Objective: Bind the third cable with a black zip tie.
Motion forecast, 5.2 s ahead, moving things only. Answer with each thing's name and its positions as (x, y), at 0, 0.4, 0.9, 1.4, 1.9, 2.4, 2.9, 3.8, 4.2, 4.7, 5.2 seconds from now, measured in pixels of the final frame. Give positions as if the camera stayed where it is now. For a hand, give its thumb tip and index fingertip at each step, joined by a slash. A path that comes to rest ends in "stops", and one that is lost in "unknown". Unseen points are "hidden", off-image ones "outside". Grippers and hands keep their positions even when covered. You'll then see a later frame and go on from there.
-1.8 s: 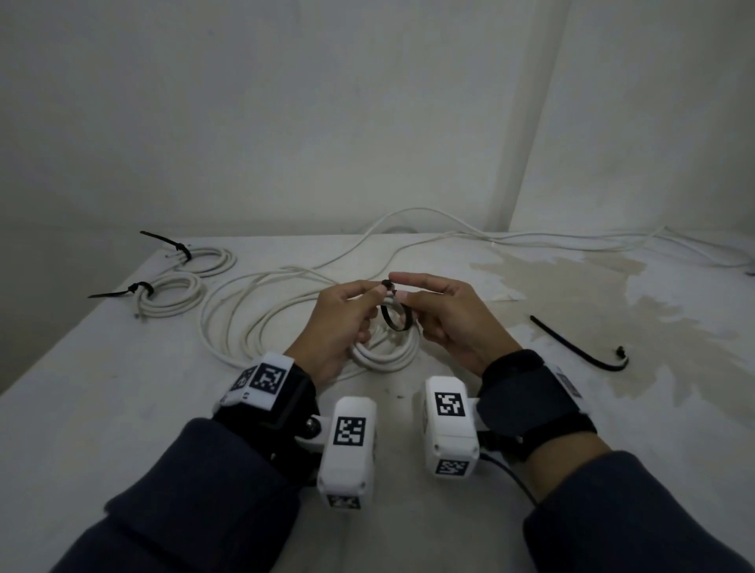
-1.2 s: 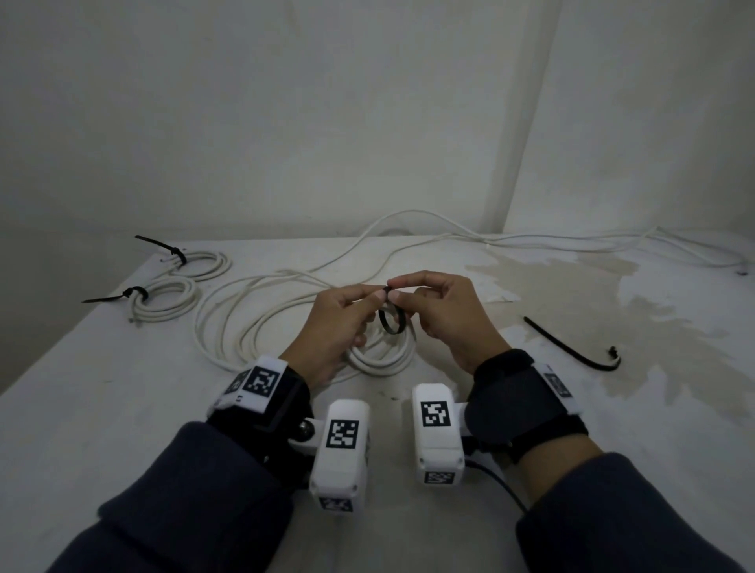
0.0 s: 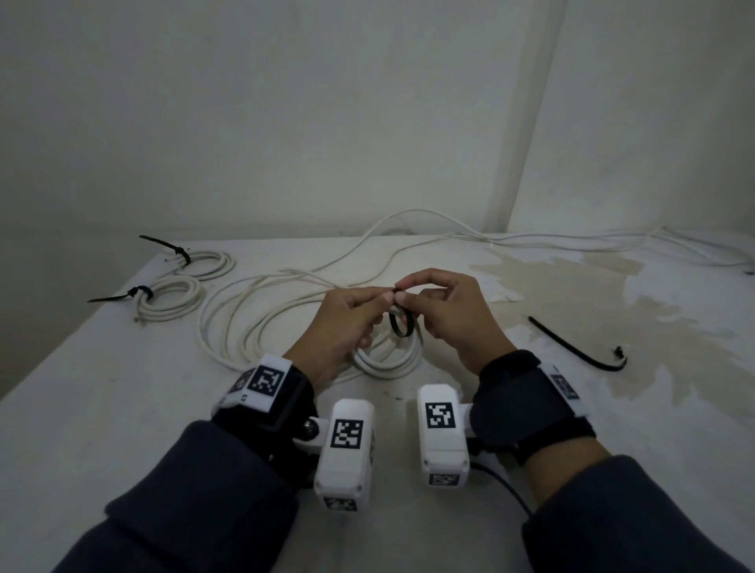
small coiled white cable: (389, 353) (387, 352) (388, 352) (389, 353) (389, 358) (391, 359) (390, 359) (398, 366) (397, 359) (394, 359) (273, 318)
black zip tie: (401, 314) (393, 312) (397, 306) (395, 304) (396, 311) (396, 312) (397, 312) (430, 303) (417, 279) (417, 268) (275, 219)
left hand: (390, 294)/(403, 293) (385, 292)/(399, 294) (389, 295)/(402, 293) (388, 295)/(403, 295) (392, 297)/(408, 301) (390, 297)/(407, 303) (390, 296)/(403, 305) (407, 305)/(418, 322) (401, 294)/(413, 308) (413, 292)/(413, 313) (287, 257)/(300, 274)
right hand: (398, 292)/(398, 289) (399, 315)/(395, 289) (394, 303)/(396, 288) (390, 315)/(398, 290) (393, 320)/(405, 298) (394, 316)/(402, 296) (394, 305)/(401, 294) (442, 265)/(432, 272) (410, 296)/(409, 294) (411, 283)/(409, 289) (292, 245)/(292, 252)

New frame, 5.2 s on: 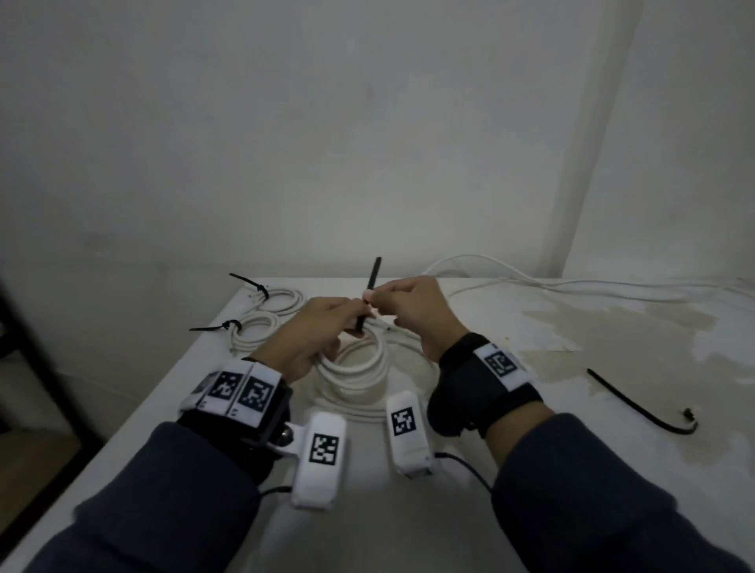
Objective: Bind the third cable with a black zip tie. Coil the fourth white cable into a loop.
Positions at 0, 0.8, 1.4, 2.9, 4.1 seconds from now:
small coiled white cable: (353, 360) (283, 294) (272, 289) stops
black zip tie: (370, 286) (247, 255) (253, 267) stops
long loose white cable: (395, 360) (395, 360) (361, 336) (392, 341) (382, 347)
left hand: (362, 304)/(372, 319) (280, 283)/(254, 280) (312, 315)/(312, 316) (296, 242)/(312, 245) (303, 302)/(318, 306)
right hand: (367, 294)/(366, 300) (370, 354)/(358, 328) (381, 269)/(382, 268) (476, 314)/(478, 311) (416, 311)/(415, 306)

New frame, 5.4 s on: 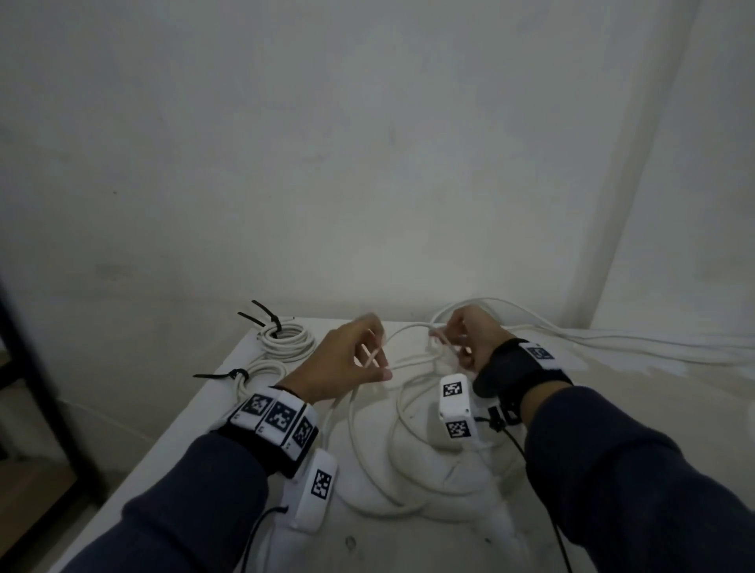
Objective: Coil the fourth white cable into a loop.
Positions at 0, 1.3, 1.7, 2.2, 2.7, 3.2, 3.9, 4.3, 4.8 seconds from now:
long loose white cable: (407, 419) (382, 402) (396, 340) (425, 393) (439, 433) (441, 434) (450, 432) (449, 420) (450, 423)
left hand: (393, 373)/(383, 350) (364, 336)/(375, 358) (311, 234)/(323, 239) (366, 339)/(368, 345) (383, 406)/(383, 392) (391, 382)/(408, 381) (455, 441)/(466, 426) (446, 422)/(454, 402) (436, 413)/(435, 407)
right hand: (448, 328)/(436, 328) (408, 265)/(401, 277) (402, 419)/(396, 413) (478, 366)/(472, 378) (552, 401)/(552, 402) (492, 392)/(483, 391) (463, 418)/(490, 377) (449, 439)/(458, 401) (472, 429)/(461, 399)

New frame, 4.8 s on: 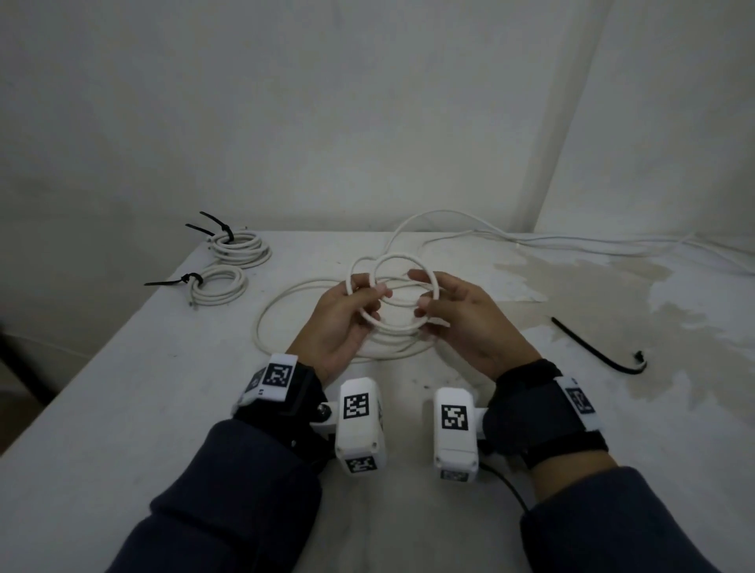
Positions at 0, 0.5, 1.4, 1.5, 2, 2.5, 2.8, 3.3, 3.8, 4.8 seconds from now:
long loose white cable: (395, 298) (401, 288) (419, 310) (420, 308) (416, 303) (407, 311) (397, 259) (374, 207) (381, 221) (375, 193)
left hand: (384, 290)/(382, 285) (403, 294)/(394, 284) (393, 289)/(408, 291) (397, 292)/(409, 293) (409, 310)/(412, 289) (388, 283)/(403, 276) (375, 227)/(398, 226) (346, 179)/(373, 192) (375, 169)/(374, 204) (353, 129)/(362, 175)
right hand: (415, 302)/(405, 276) (440, 257)/(421, 272) (458, 286)/(463, 296) (459, 292)/(468, 293) (448, 269)/(442, 267) (428, 278)/(432, 282) (413, 226)/(421, 232) (386, 178)/(394, 179) (379, 188)/(376, 172) (398, 159)/(382, 169)

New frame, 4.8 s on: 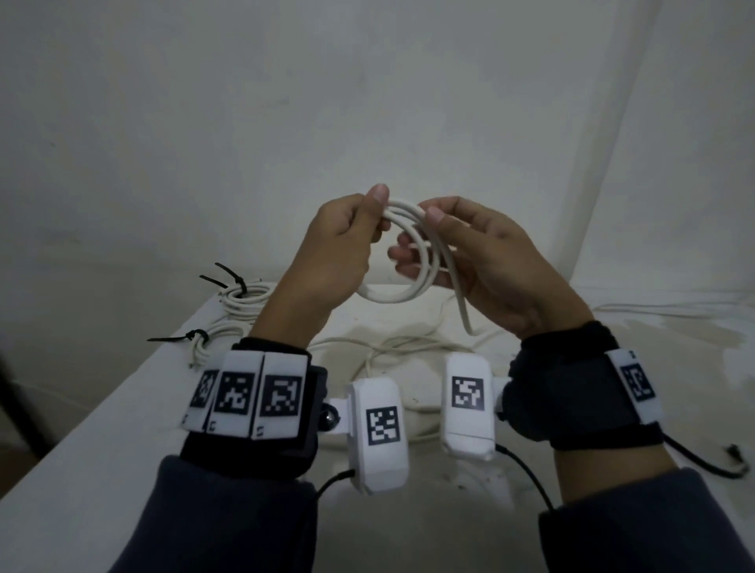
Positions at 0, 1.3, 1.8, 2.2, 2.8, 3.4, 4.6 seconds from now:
long loose white cable: (401, 250) (450, 214) (444, 225) (426, 246) (415, 274) (390, 280) (417, 254)
left hand: (377, 181)/(386, 230) (426, 261)/(451, 334) (423, 282)/(427, 268) (396, 249)/(393, 217) (392, 216)/(418, 245) (405, 230)/(378, 265) (379, 197)/(409, 230)
right hand: (428, 213)/(409, 224) (498, 168)/(498, 213) (486, 176)/(483, 212) (458, 211)/(441, 233) (427, 230)/(409, 231) (420, 251)/(418, 271) (443, 213)/(422, 240)

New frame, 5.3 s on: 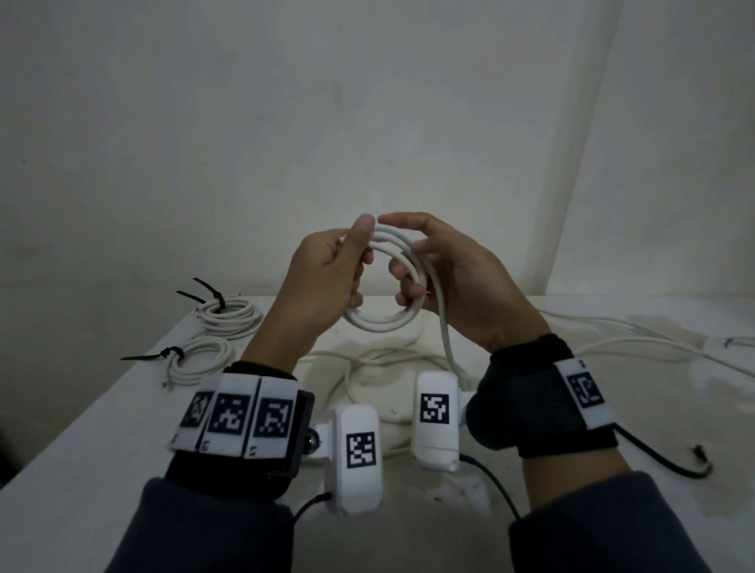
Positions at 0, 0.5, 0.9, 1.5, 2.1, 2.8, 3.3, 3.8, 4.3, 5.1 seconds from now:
long loose white cable: (387, 278) (376, 285) (371, 274) (387, 271) (418, 226) (402, 256) (392, 257) (385, 272) (388, 278) (389, 281)
left hand: (366, 213)/(372, 262) (369, 217)/(371, 267) (349, 202)/(360, 253) (366, 195)/(374, 248) (425, 298)/(450, 357) (364, 248)/(361, 223) (355, 237)/(363, 209) (354, 236)/(380, 224) (357, 244)/(395, 230) (369, 239)/(385, 257)
right hand: (405, 237)/(375, 230) (399, 222)/(405, 232) (396, 235)/(402, 246) (399, 220)/(377, 266) (468, 186)/(460, 230) (447, 211)/(436, 246) (430, 222)/(409, 247) (414, 232)/(413, 239) (403, 249)/(415, 246) (388, 247)/(391, 230)

